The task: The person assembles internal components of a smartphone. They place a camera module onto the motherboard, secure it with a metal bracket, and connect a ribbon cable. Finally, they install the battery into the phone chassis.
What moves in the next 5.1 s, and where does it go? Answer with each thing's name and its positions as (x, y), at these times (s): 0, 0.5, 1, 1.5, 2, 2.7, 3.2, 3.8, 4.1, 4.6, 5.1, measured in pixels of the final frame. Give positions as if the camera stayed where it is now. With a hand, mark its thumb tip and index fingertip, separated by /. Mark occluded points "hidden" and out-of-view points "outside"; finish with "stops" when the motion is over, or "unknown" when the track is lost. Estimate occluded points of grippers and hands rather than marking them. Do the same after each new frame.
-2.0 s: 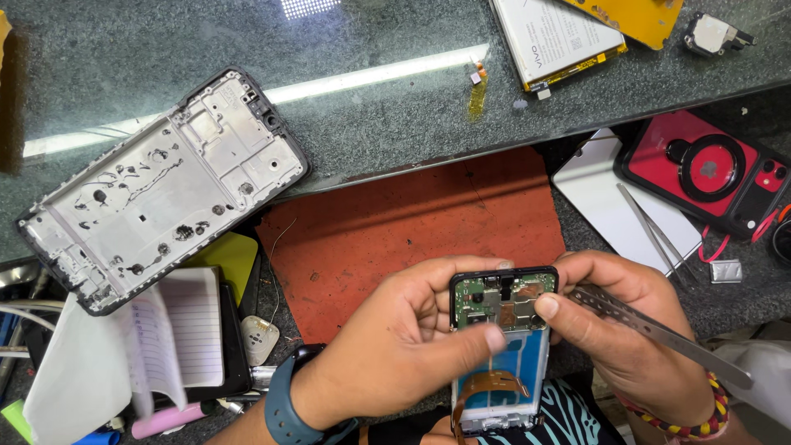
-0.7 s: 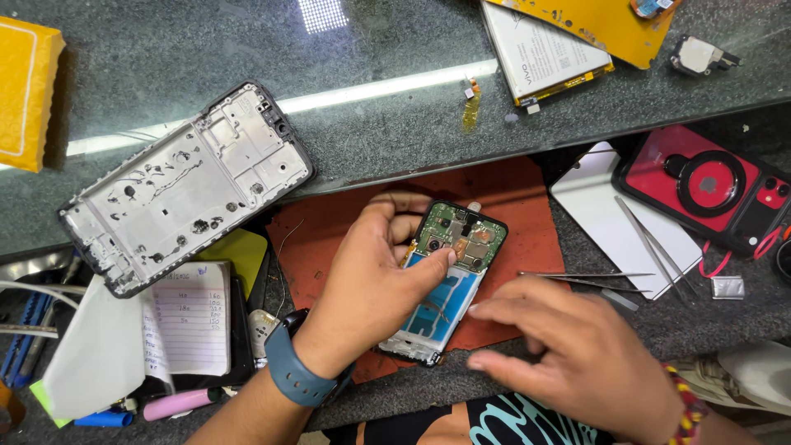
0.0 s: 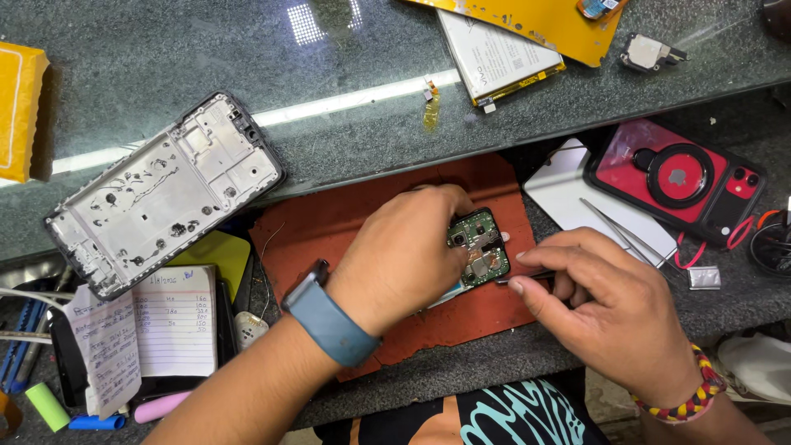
open smartphone chassis with green motherboard and ribbon cable: (460, 260) (469, 257) (468, 255) (466, 252) (435, 261) stops
metal tweezers with perforated handle: (534, 278) (549, 284) (576, 285) hidden hidden (612, 281) stops
left hand: (461, 250)/(465, 215) (447, 247)/(453, 215) (437, 272)/(453, 253) (434, 289)/(447, 250) (340, 294)/(363, 255) (333, 307)/(338, 285) (331, 329)/(341, 310) (350, 323)/(337, 304) (373, 329)/(361, 300) (396, 314)/(409, 280) (398, 305)/(409, 273)
right hand: (520, 287)/(524, 258) (535, 300)/(535, 274) (560, 300)/(557, 267) (514, 306)/(479, 266) (513, 298)/(494, 272) (405, 296)/(397, 277) (408, 291)/(403, 278) (410, 299)/(409, 272) (437, 293)/(448, 268) (443, 289)/(448, 280) (452, 292)/(441, 262)

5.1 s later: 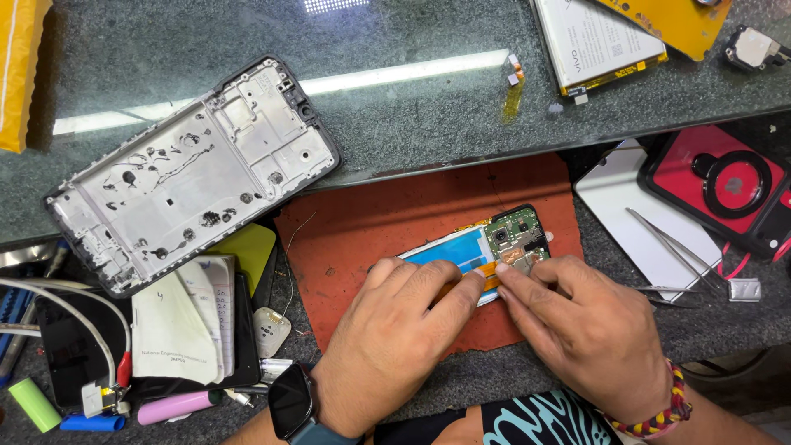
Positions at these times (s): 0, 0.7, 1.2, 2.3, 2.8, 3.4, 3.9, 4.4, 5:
left hand: (464, 318)/(477, 283) (457, 307)/(474, 265) (457, 306)/(472, 264) (457, 305)/(475, 257) (465, 307)/(475, 260) (459, 308)/(471, 268) stops
right hand: (510, 302)/(502, 270) (507, 297)/(498, 258) (504, 295)/(495, 257) (506, 294)/(497, 253) (504, 294)/(497, 254) (508, 293)/(499, 254) (501, 289)/(496, 252) (506, 300)/(498, 260) (511, 311)/(502, 274)

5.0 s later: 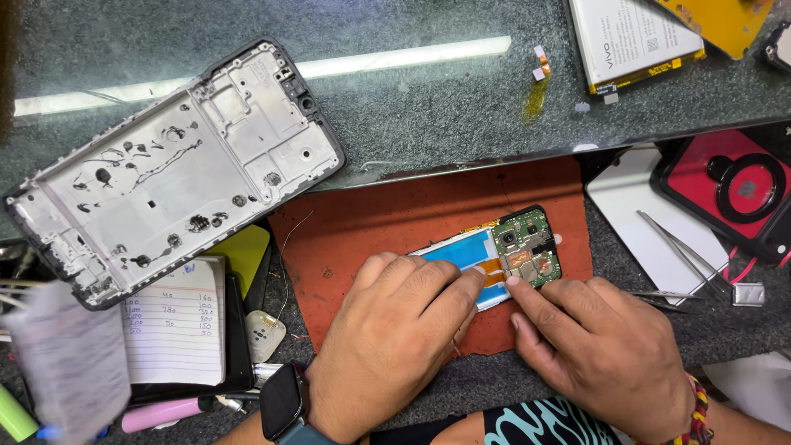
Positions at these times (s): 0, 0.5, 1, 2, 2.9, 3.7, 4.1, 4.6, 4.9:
open smartphone chassis with green motherboard and ribbon cable: (467, 257) (467, 257) (467, 257) (467, 257) (467, 257) (461, 270) (460, 269) (463, 284) (463, 309)
left hand: (472, 318)/(478, 281) (466, 319)/(478, 279) (466, 322)/(478, 280) (388, 319)/(392, 264) (434, 318)/(422, 267) (430, 319)/(428, 284) (435, 319)/(430, 284) (457, 344)/(438, 295) (460, 379)/(449, 365)
right hand: (517, 322)/(509, 284) (515, 319)/(510, 277) (517, 322)/(510, 278) (483, 350)/(454, 309) (515, 358)/(486, 324) (558, 319)/(581, 257) (642, 310)/(669, 257) (661, 315)/(685, 264) (687, 337)/(717, 286)

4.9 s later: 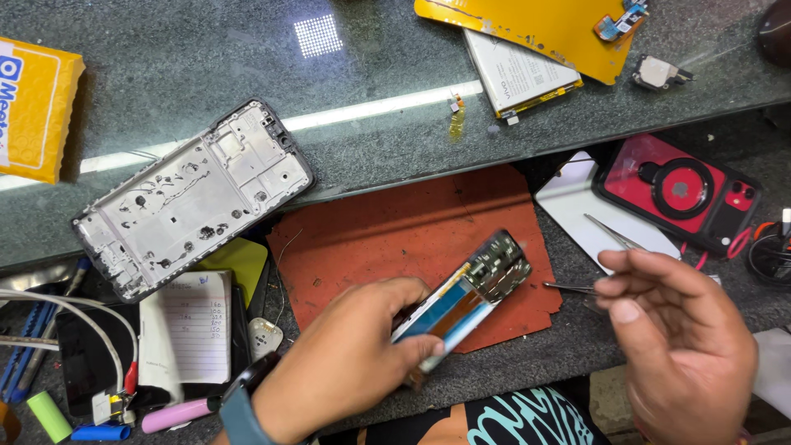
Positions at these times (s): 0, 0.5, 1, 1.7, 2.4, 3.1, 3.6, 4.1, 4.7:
open smartphone chassis with green motherboard and ribbon cable: (447, 314) (423, 321) (451, 342) (461, 323) (457, 313) (437, 355) (434, 369) (438, 355) (409, 295)
left hand: (425, 356)/(417, 346) (451, 345)/(421, 292) (363, 343)/(277, 258) (450, 314)/(440, 298) (460, 286)/(448, 286) (448, 310)/(431, 314) (448, 325)/(437, 318) (448, 322)/(438, 270) (443, 366)/(453, 304)
right hand: (620, 305)/(638, 257) (481, 370)/(468, 326) (497, 337)/(470, 317) (492, 292)/(484, 247) (490, 271)/(480, 256) (482, 301)/(470, 286) (488, 305)/(480, 303) (488, 310)/(477, 290) (497, 290)/(491, 267)

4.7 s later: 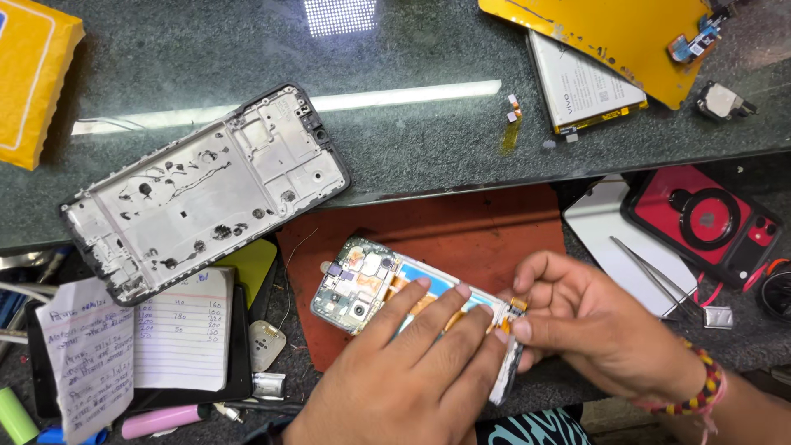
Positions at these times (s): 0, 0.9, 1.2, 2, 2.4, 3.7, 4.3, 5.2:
open smartphone chassis with green motherboard and ribbon cable: (418, 309) (399, 335) (394, 335) (390, 339) stops
left hand: (474, 408)/(489, 341) (446, 413)/(463, 394) (448, 415)/(462, 395) (442, 423)/(455, 407) (434, 435)/(449, 413) (426, 442)/(448, 412) (426, 443)/(449, 416) (434, 438)/(452, 415)
right hand: (524, 321)/(516, 295) (514, 404)/(492, 389) (505, 412)/(482, 385) (503, 422)/(476, 395) (503, 425)/(476, 398) (508, 426)/(480, 397) (505, 421)/(483, 393) (496, 422)/(480, 393)

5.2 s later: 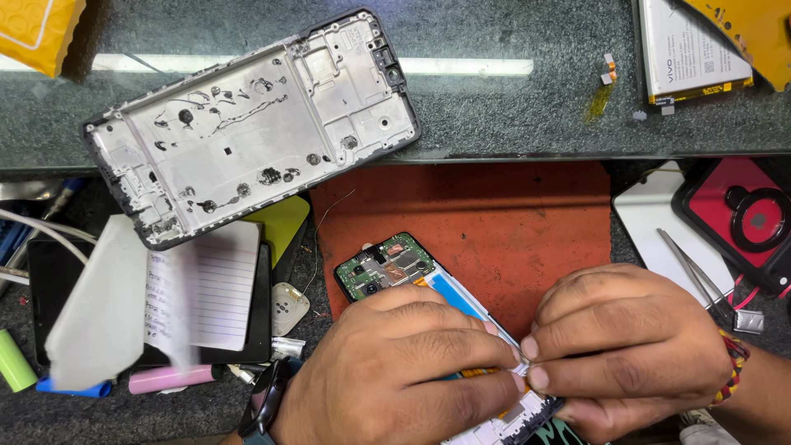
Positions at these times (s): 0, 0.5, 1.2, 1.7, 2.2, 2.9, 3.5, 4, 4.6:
open smartphone chassis with green motherboard and ribbon cable: (441, 311) (443, 312) (441, 316) (444, 317) (442, 317) (447, 309) (475, 269) (486, 273) (486, 273)
white Vivo phone battery: (691, 51) (691, 51) (691, 51) (691, 51) (691, 51) (691, 51) (691, 51) (691, 51) (719, 109)
yellow phone back panel: (750, 32) (750, 32) (750, 32) (750, 32) (750, 32) (750, 32) (750, 32) (750, 32) (767, 18)
left hand: (496, 420)/(516, 397) (490, 424)/(515, 398) (495, 422)/(515, 401) (488, 417)/(498, 397) (490, 420)/(492, 398) (513, 403)/(543, 360) (481, 346)/(493, 313) (480, 347)/(492, 316) (474, 326)/(491, 305)
right hand: (554, 408)/(540, 377) (543, 415)/(530, 378) (536, 350)/(514, 349) (522, 381)/(481, 353) (525, 385)/(481, 355) (537, 344)/(490, 321) (562, 295)/(546, 257) (626, 191)/(698, 102) (695, 180)/(719, 158)

